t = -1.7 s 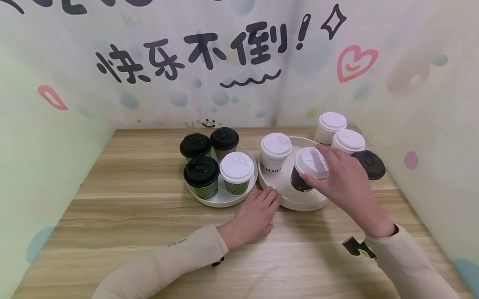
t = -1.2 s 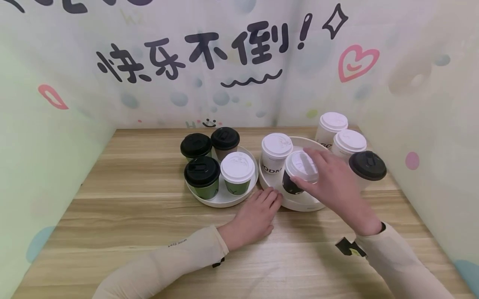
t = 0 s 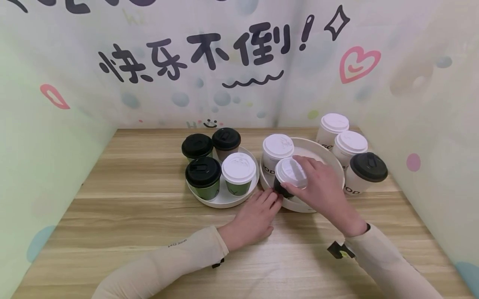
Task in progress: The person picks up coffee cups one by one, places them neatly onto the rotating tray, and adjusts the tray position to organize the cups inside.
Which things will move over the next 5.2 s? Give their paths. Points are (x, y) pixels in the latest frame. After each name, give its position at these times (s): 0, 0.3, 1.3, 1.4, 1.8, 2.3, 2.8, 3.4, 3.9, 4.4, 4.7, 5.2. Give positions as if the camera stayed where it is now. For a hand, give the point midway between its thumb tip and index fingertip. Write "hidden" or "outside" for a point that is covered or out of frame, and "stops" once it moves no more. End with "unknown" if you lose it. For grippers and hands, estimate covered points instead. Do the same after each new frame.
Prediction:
black cup with white lid: (289, 178) (288, 178) (287, 179) (287, 179) (288, 178) (288, 178) (286, 177) (282, 172) (278, 168) (278, 164) (277, 161) (277, 160)
white cup with white lid: (277, 152) (277, 152) (277, 152) (277, 152) (277, 152) (277, 152) (279, 148) (283, 144) (287, 140) (289, 139) stops
right hand: (288, 171) (287, 171) (286, 172) (287, 172) (301, 179) (323, 202) (325, 207) (321, 209) (324, 209) (317, 208) (323, 208) (327, 200)

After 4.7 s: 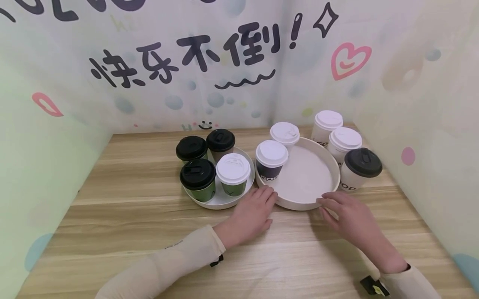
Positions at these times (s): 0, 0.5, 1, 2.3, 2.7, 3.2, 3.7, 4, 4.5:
white cup with black lid: (359, 169) (359, 169) (356, 169) (356, 170) (358, 169) (360, 165) (362, 159) (350, 159) (339, 161)
right hand: (318, 205) (323, 197) (347, 167) (356, 160) (359, 159) (361, 157) (363, 151) (353, 150) (340, 153)

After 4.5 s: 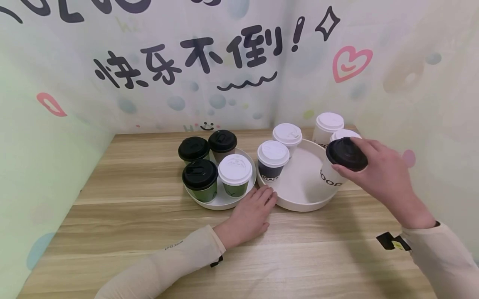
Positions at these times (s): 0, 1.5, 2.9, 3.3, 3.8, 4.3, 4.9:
white cup with black lid: (341, 163) (297, 178) (293, 181) (293, 181) (293, 182) (291, 181) (286, 178)
left hand: (272, 209) (272, 210) (271, 211) (271, 210) (270, 209) (270, 207) (292, 224)
right hand: (342, 155) (297, 172) (290, 177) (297, 180) (314, 193) (321, 205) (313, 210)

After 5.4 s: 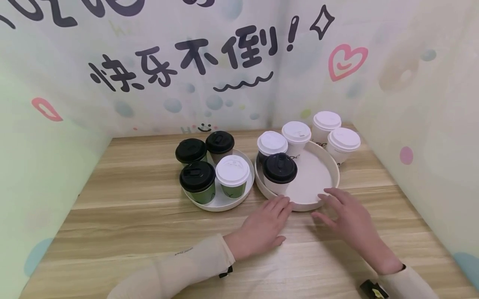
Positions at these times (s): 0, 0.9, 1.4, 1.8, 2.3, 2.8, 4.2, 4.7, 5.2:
black cup with white lid: (271, 146) (279, 139) (284, 138) stops
white cup with black lid: (279, 174) (271, 166) (270, 160) stops
white cup with white lid: (341, 145) (341, 145) (341, 145) (341, 145) (341, 145) (342, 146) (345, 145) (348, 143) (352, 139)
white cup with white lid: (296, 140) (305, 143) (311, 145) stops
left hand: (288, 220) (286, 216) (277, 212) stops
right hand: (316, 205) (314, 209) (320, 207) (322, 201) (343, 161) (345, 139) (345, 135) (348, 132) (353, 126)

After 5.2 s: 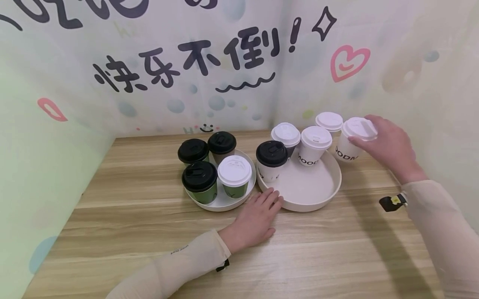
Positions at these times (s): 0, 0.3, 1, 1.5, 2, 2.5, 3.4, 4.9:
white cup with white lid: (354, 140) (355, 140) (351, 145) (348, 149) (344, 153) (333, 158) (322, 163) (299, 179)
right hand: (355, 127) (356, 129) (354, 135) (350, 140) (345, 144) (336, 151) (325, 156) (300, 174)

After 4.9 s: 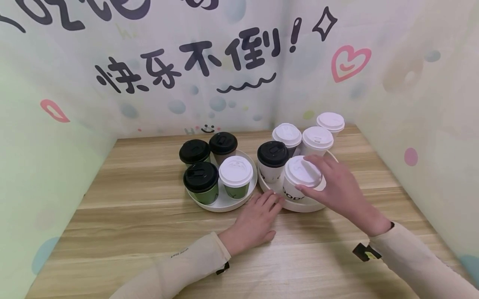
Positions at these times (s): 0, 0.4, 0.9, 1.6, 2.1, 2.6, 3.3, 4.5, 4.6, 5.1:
black cup with white lid: (287, 139) (287, 139) (287, 139) (287, 139) (287, 139) (287, 139) (287, 139) (295, 138) (296, 138) (300, 139)
white cup with black lid: (272, 161) (272, 161) (272, 161) (272, 161) (272, 161) (272, 161) (272, 161) (273, 153) (273, 152) (274, 146)
white cup with white lid: (300, 179) (298, 179) (296, 181) (295, 182) (295, 182) (295, 183) (292, 181) (286, 179) (285, 178) (280, 175)
white cup with white lid: (316, 144) (316, 144) (316, 144) (316, 144) (316, 144) (316, 144) (316, 144) (324, 150) (325, 150) (327, 154)
left hand: (279, 215) (279, 215) (279, 215) (278, 216) (278, 218) (278, 219) (276, 217) (294, 228) (293, 227) (285, 222)
right hand: (301, 174) (298, 175) (296, 178) (294, 179) (294, 179) (294, 179) (329, 182) (332, 198) stops

